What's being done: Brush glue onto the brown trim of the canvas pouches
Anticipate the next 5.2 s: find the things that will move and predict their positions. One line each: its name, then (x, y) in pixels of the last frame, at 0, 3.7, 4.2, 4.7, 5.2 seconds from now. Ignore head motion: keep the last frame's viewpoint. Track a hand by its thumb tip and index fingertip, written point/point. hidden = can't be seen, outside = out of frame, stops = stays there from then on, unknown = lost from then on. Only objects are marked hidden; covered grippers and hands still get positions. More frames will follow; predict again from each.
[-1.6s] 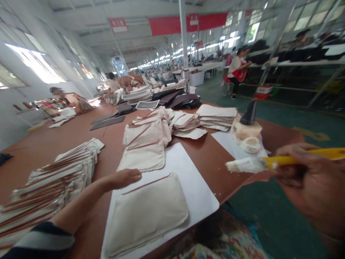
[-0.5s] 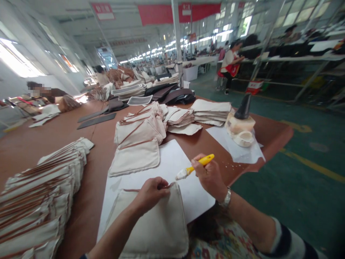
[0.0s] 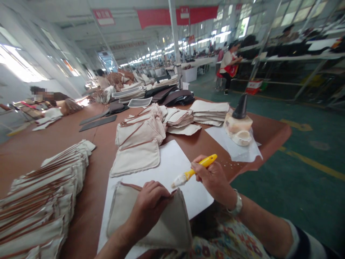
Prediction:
yellow-handled glue brush: (194, 171) (269, 158) (260, 153) (265, 157) (261, 158)
canvas pouch with brown trim: (151, 217) (111, 137) stops
canvas pouch with brown trim: (136, 159) (165, 160) (189, 178) (207, 193) (199, 195)
left hand: (170, 195)/(169, 199) (177, 147)/(175, 144) (195, 163)/(193, 166) (214, 179)/(207, 184) (209, 191)/(201, 190)
right hand: (196, 161)/(196, 168) (270, 147)/(272, 157) (265, 143)/(260, 151) (262, 147)/(256, 156) (262, 145)/(257, 155)

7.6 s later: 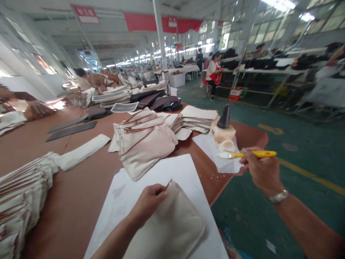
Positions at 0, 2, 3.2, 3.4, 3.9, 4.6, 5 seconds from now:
yellow-handled glue brush: (246, 155) hidden (230, 151) (212, 152) (205, 169) (206, 215) (207, 215)
canvas pouch with brown trim: (167, 227) (157, 207) (77, 155) stops
canvas pouch with brown trim: (148, 151) (148, 151) (151, 156) (160, 192) (161, 217) (150, 219) (154, 219)
left hand: (169, 191)/(169, 196) (130, 199)/(132, 200) (159, 144)/(154, 146) (164, 169)/(157, 167) (166, 198)/(156, 202) (152, 250)/(161, 238) (158, 239)/(162, 230)

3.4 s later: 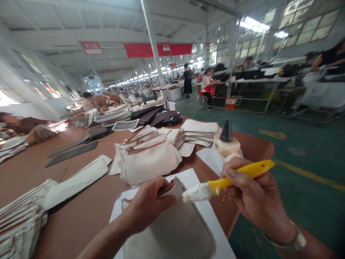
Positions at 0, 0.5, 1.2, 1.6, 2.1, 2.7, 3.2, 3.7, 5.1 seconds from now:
yellow-handled glue brush: (226, 182) (222, 206) outside outside (312, 218) (209, 214) (185, 229) (192, 229) hidden
canvas pouch with brown trim: (170, 227) (172, 257) (161, 254) (165, 252) outside outside outside outside (144, 235)
left hand: (173, 198)/(164, 197) (178, 239)/(167, 246) outside outside (86, 221)/(120, 229) (150, 242)/(146, 236) (160, 253)/(161, 251) outside (99, 242)/(97, 246)
right hand: (224, 167)/(225, 176) (224, 194)/(223, 204) (231, 239)/(233, 255) (233, 241)/(234, 256) (304, 198)/(311, 210) (203, 206)/(207, 208) (182, 217)/(185, 225) (191, 218)/(194, 227) unknown

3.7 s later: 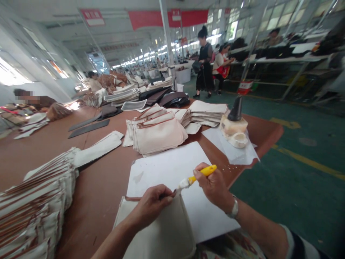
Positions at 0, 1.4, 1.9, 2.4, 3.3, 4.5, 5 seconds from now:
yellow-handled glue brush: (196, 178) hidden hidden hidden (260, 143) (240, 162) (249, 188)
canvas pouch with brown trim: (159, 230) (153, 192) (105, 151) stops
canvas pouch with brown trim: (161, 136) (161, 136) (161, 136) (162, 138) (181, 178) (196, 208) (172, 196)
left hand: (172, 198)/(172, 200) (125, 180)/(123, 184) (133, 120)/(132, 116) (168, 126)/(167, 125) (179, 162)/(174, 168) (197, 189)/(193, 196) (193, 209)/(195, 202)

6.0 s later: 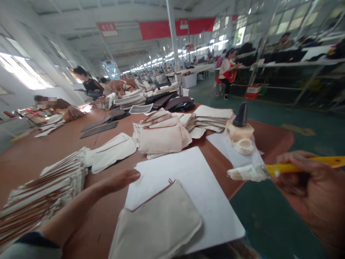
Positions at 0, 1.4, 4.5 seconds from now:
yellow-handled glue brush: (283, 168) (207, 179) hidden
canvas pouch with brown trim: (156, 223) (169, 234) (112, 156)
canvas pouch with brown trim: (160, 139) (160, 139) (178, 167)
left hand: (145, 174)/(144, 180) (178, 209)/(175, 208) (177, 147)/(176, 133)
right hand: (277, 155)/(280, 167) (201, 171)/(201, 178) unknown

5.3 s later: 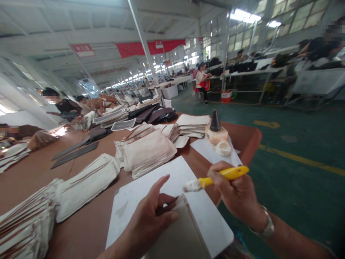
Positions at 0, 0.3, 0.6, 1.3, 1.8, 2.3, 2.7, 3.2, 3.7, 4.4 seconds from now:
yellow-handled glue brush: (215, 179) (227, 176) (212, 208) (284, 174) (254, 171) (241, 179) (235, 177) (209, 176) (198, 179) (218, 181)
canvas pouch with brown trim: (178, 234) (162, 207) (159, 214) (184, 232) (168, 236) (181, 233) (188, 232) (188, 236) (188, 242) (170, 257)
left hand: (176, 211)/(169, 177) (174, 228)/(176, 214) (168, 249)/(173, 254) (144, 195)/(159, 171) (144, 185)/(144, 185) (178, 197)/(175, 178) (180, 194)/(174, 185) (182, 197)/(178, 190) (186, 205)/(176, 192) (187, 233)/(192, 233)
right hand: (215, 171)/(214, 181) (226, 163)/(227, 173) (213, 187)/(216, 200) (279, 156)/(283, 166) (252, 160)/(257, 168) (240, 167)/(243, 176) (235, 167)/(238, 175) (207, 168)/(209, 173) (197, 172)/(199, 177) (215, 168)/(217, 177)

